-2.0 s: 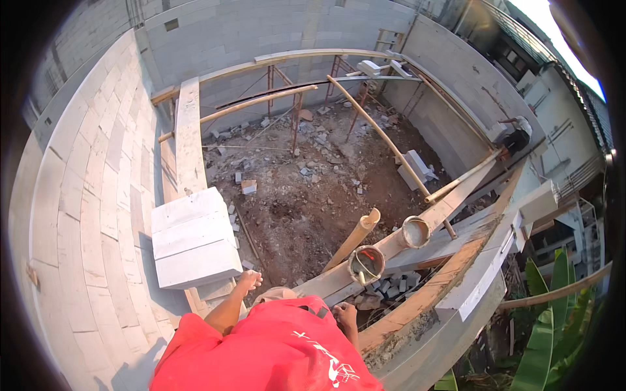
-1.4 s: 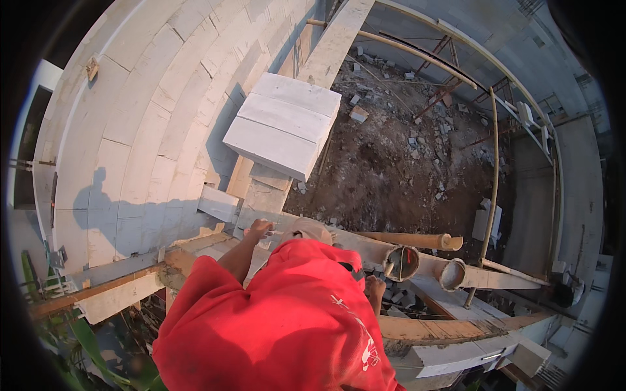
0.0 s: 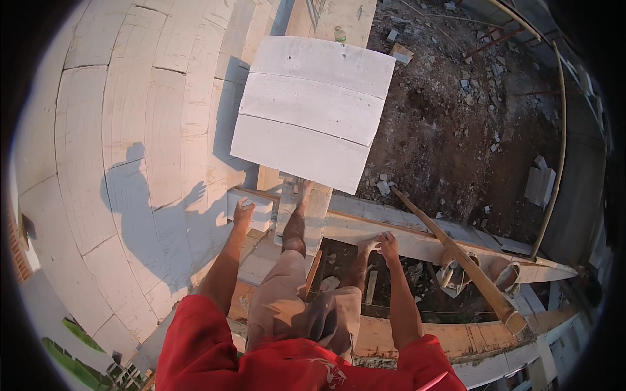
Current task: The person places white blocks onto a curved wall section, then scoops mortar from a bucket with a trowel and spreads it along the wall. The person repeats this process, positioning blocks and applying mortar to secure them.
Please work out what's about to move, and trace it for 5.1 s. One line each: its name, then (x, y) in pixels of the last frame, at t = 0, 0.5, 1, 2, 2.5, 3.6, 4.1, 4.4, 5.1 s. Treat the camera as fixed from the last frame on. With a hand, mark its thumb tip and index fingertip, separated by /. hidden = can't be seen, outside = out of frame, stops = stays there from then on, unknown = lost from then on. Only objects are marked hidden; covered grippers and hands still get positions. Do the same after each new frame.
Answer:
white concrete block: (298, 152) (298, 147) (290, 151) (325, 155) (351, 206) outside outside outside outside
left hand: (254, 201)/(248, 196) (225, 144)/(223, 147) (215, 132)/(204, 141) (243, 133)/(259, 112) (240, 168)/(278, 150) (509, 299)/(525, 288) (425, 351)/(428, 341) (405, 374)/(399, 368) (417, 361)/(414, 355)
right hand: (379, 232)/(377, 236) (377, 166)/(374, 167) (375, 172)/(368, 172) (281, 148)/(272, 125) (300, 209)/(296, 168) outside outside outside (395, 389)/outside

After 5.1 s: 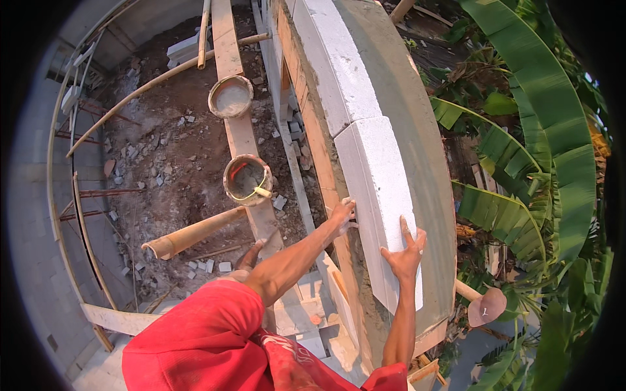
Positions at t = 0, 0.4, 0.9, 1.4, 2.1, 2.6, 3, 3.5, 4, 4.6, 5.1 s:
white concrete block: (380, 203) (376, 203) (373, 203) (385, 204) (378, 218) (376, 221) (373, 219) (376, 217) (377, 195) (369, 177) (370, 183)
left hand: (355, 199)/(354, 197) (352, 198)/(351, 199) (347, 195)/(341, 193) (361, 121)/(338, 117) (346, 111)/(331, 111) (345, 111)/(331, 110) (347, 114)/(333, 111) (350, 118)/(338, 118) (358, 126)/(344, 123) stops
right hand: (385, 252)/(403, 217) (380, 251)/(399, 217) (377, 249)/(395, 216) (378, 247)/(395, 215) (377, 311)/(375, 303) (387, 301)/(389, 295) (385, 302)/(388, 296) (373, 312)/(369, 310) (460, 144)/(437, 164) (401, 100)/(396, 122) (393, 112)/(387, 133)

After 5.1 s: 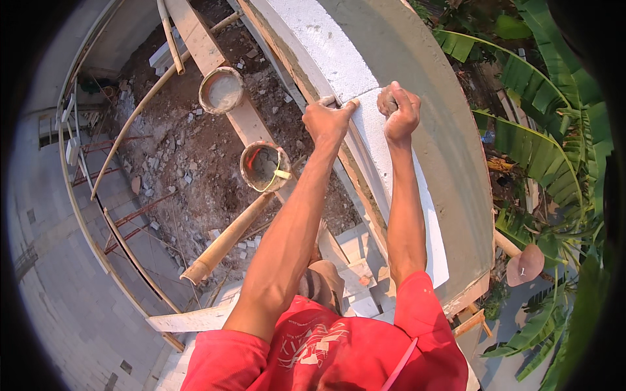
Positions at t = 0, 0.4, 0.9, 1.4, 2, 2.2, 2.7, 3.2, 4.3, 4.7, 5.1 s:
white concrete block: (381, 171) (399, 178) (399, 186) (399, 192) (402, 202) (384, 190) (379, 181) (383, 183) (391, 180) (388, 187) (385, 190)
left hand: (358, 101)/(337, 100) (350, 101)/(328, 99) (340, 93)/(326, 91) (334, 85)/(324, 85) (339, 85)/(318, 87) (340, 87)/(315, 91) (312, 82)/(320, 97) (320, 86)/(324, 99) (345, 89)/(327, 98) (344, 87)/(331, 91) (331, 81)/(320, 82)
right hand: (391, 83)/(390, 108) (463, 180)/(445, 199) (456, 219)/(441, 224) (442, 238)/(461, 231) (400, 290)/(397, 283) (409, 289)/(408, 280) (414, 287)/(414, 278) (417, 288)/(415, 278) (432, 280)/(431, 269) (416, 258)/(419, 255) (425, 261)/(426, 253)

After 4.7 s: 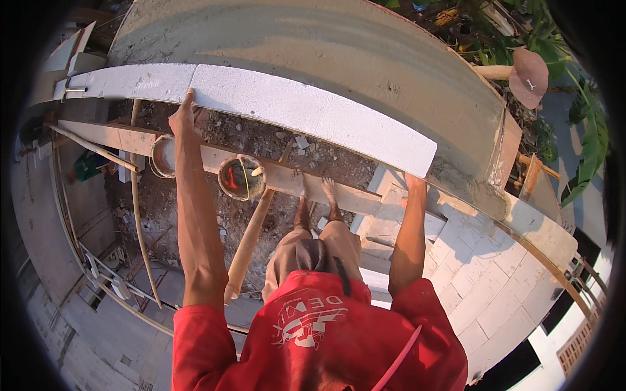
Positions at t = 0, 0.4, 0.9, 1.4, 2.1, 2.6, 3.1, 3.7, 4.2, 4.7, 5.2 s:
white concrete block: (318, 112) (309, 118) (313, 122) (315, 124) (311, 123) (317, 127) (320, 125) (303, 111) (303, 111) (299, 115) (299, 116)
left hand: (192, 90)/(194, 99) (184, 95)/(185, 101) (181, 95)/(181, 105) (175, 98)/(177, 108) (175, 94)/(173, 110) (176, 101)/(176, 113) (178, 100)/(180, 109) (166, 128)/(180, 132) (245, 237)/(249, 236) (274, 272)/(277, 267) (266, 270)/(268, 264)
right hand: (408, 149)/(412, 144) (414, 145)/(411, 137) (414, 147)/(407, 136) (413, 146)/(405, 136) (422, 172)/(414, 165) (348, 239)/(345, 239) (354, 227)/(347, 229) (361, 223)/(361, 219) (357, 110)/(356, 91) (337, 114)/(331, 79) (326, 123)/(313, 76)

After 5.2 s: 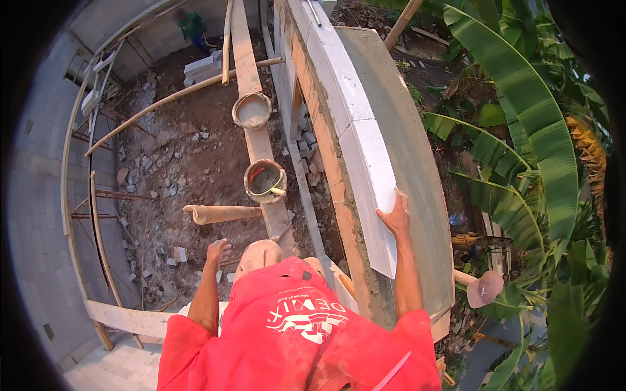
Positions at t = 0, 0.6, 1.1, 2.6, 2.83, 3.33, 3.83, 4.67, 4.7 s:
white concrete block: (373, 194) (372, 192) (416, 190) (297, 338) (302, 334) (312, 336) (315, 338) (322, 323) (322, 323)
left hand: (225, 240)/(226, 239) (209, 246)/(211, 245) (205, 244)/(207, 245) (292, 175)/(289, 172) (289, 175)/(285, 166) (286, 191)/(280, 181) (279, 209)/(273, 200) (196, 189)/(192, 176) (195, 189)/(190, 177)
right hand: (378, 210)/(399, 186) (375, 209)/(391, 173) (423, 230)/(446, 187) (282, 327)/(288, 345) (293, 328)/(294, 344) (307, 331)/(302, 346) (306, 329)/(299, 342) (303, 271)/(300, 276) (302, 271)/(300, 276)

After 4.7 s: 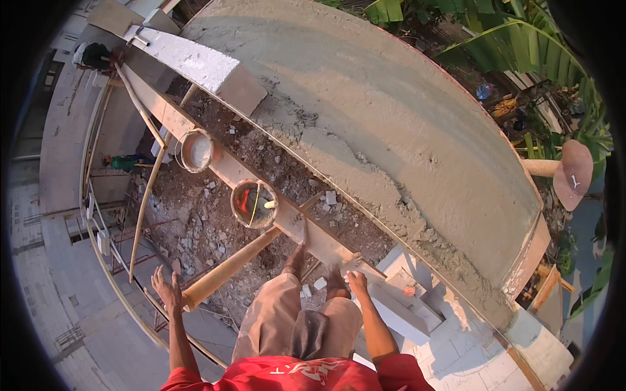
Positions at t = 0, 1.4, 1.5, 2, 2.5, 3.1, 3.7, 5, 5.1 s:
mortar bucket with yellow handle: (254, 203) (254, 203) (254, 203) (260, 201) (263, 195) (266, 192) (265, 208) (270, 233) (267, 234)
trowel with pale handle: (268, 205) (263, 205) (264, 203) (262, 199) (269, 194) (264, 203) (294, 207) (310, 135) (306, 167)
left hand: (174, 276)/(163, 268) (261, 227)/(244, 231) (254, 218)/(239, 225) (249, 215)/(247, 218) (256, 214)/(254, 216) (262, 211)/(260, 209) (263, 231)/(259, 224) (265, 266)/(258, 256) (264, 265)/(257, 254)
right hand: (346, 270)/(347, 275) (268, 213)/(277, 206) (272, 212)/(280, 204) (274, 206)/(276, 198) (285, 199)/(288, 189) (282, 201)/(281, 198) (314, 219)/(316, 213) (322, 189)/(335, 182) (322, 215)/(334, 207)

